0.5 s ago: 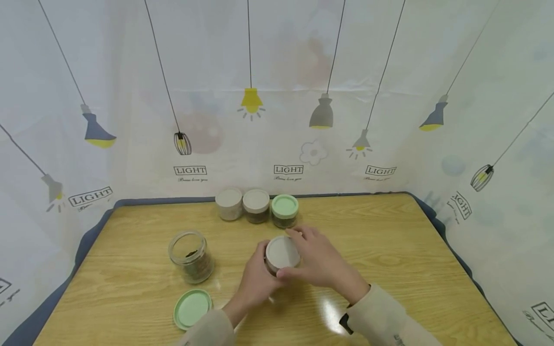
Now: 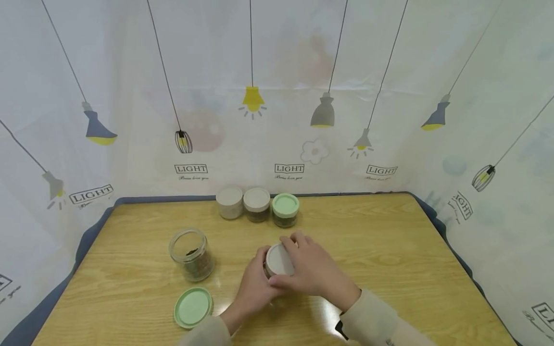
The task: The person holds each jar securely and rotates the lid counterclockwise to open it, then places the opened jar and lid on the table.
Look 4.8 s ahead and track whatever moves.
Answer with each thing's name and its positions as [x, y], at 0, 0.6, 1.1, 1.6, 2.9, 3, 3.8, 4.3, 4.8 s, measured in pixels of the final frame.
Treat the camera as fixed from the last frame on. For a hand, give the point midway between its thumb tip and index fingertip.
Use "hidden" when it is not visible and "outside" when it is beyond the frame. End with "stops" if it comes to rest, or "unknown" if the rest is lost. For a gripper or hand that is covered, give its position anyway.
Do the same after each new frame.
clear jar of dark beans: [272, 274] hidden hidden hidden hidden hidden hidden hidden [276, 286]
grey jar lid: [281, 259] [282, 263] [281, 265] [281, 269] [281, 267] [281, 267] [281, 267] [281, 267] [282, 273]
right hand: [276, 254] [276, 256] [276, 260] [273, 266] [276, 263] [276, 262] [274, 258] [277, 261] [273, 270]

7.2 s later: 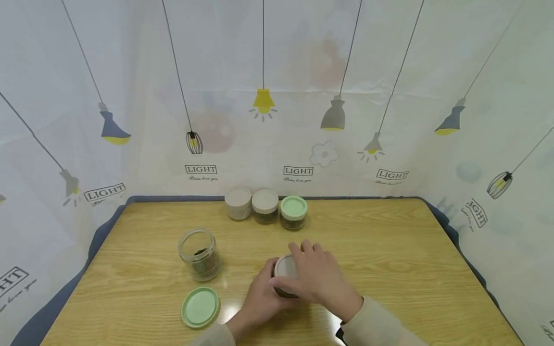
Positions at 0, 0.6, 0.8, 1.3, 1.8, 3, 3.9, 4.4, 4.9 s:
clear jar of dark beans: [284, 291] [278, 285] [281, 290] [277, 278] [277, 277] [278, 285] [278, 277] [266, 260] [260, 256]
grey jar lid: [287, 270] [286, 274] [287, 278] [287, 271] [287, 271] [285, 271] [286, 254] [290, 252] [295, 260]
left hand: [295, 272] [294, 272] [295, 271] [293, 270] [293, 272] [292, 269] [286, 264] [272, 254] [265, 250]
right hand: [281, 259] [282, 267] [278, 273] [279, 260] [281, 263] [282, 266] [280, 245] [284, 244] [291, 255]

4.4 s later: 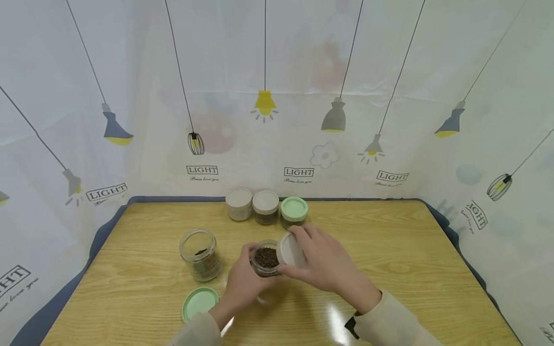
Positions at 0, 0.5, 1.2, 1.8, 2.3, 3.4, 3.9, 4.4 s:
clear jar of dark beans: [267, 260] [260, 257] [253, 253] [251, 250] [251, 249] [249, 257] [248, 258] [251, 261]
grey jar lid: [291, 252] [295, 260] [290, 283] [272, 301] [251, 307] [246, 307] stops
left hand: [273, 255] [266, 251] [257, 248] [255, 244] [255, 243] [251, 250] [250, 251] [253, 246]
right hand: [285, 245] [292, 255] [283, 275] [271, 292] [252, 299] [253, 300] [250, 300] [266, 295]

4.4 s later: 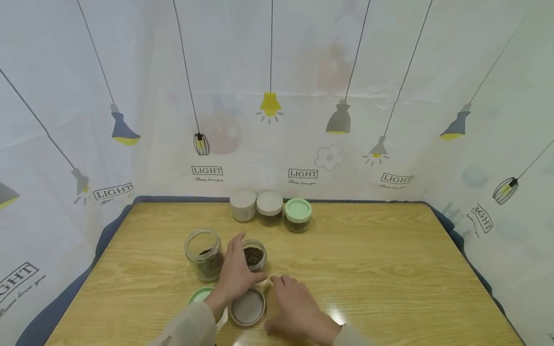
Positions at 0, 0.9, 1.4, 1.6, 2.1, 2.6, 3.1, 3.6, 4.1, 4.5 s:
clear jar with pale contents: [244, 213] [244, 213] hidden hidden hidden hidden hidden hidden hidden [283, 211]
grey jar lid: [243, 199] [243, 199] [243, 199] hidden hidden hidden [245, 191] [243, 184] [259, 181] [285, 196]
left hand: [257, 247] [277, 213] [265, 200] [261, 198] [259, 196] [256, 194] [255, 195] [252, 188] [266, 181] [291, 197]
right hand: [270, 296] [302, 259] [311, 254] [312, 253] [314, 252] stops

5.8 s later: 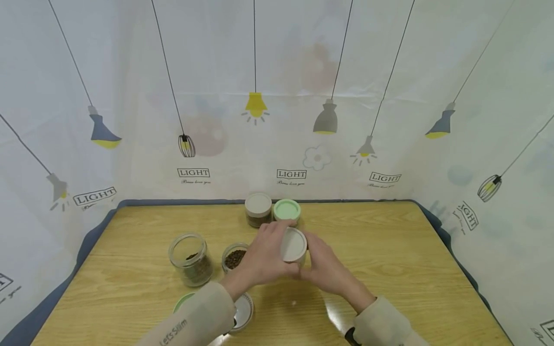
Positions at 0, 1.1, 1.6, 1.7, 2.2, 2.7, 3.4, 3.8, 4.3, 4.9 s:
clear jar with pale contents: [297, 262] [293, 266] [287, 266] [286, 266] [287, 266] [282, 262] [285, 271] [286, 272] [281, 263] [286, 271]
grey jar lid: [292, 244] [291, 247] [292, 249] [293, 249] [295, 247] [294, 250] [295, 257] stops
left hand: [297, 241] [294, 244] [296, 246] [297, 246] [297, 249] [298, 251] [299, 257] stops

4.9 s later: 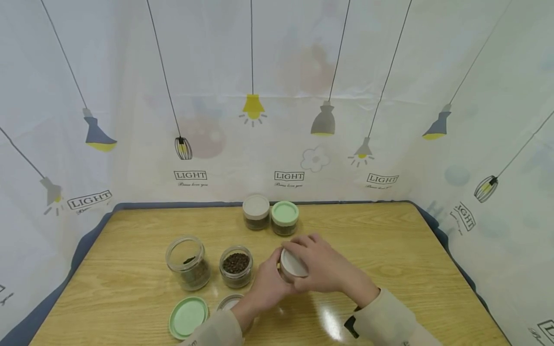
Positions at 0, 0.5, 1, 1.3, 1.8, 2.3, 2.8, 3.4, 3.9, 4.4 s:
right hand: [287, 257] [291, 233] [286, 253] [287, 254] [286, 263] [287, 248] [288, 255] stops

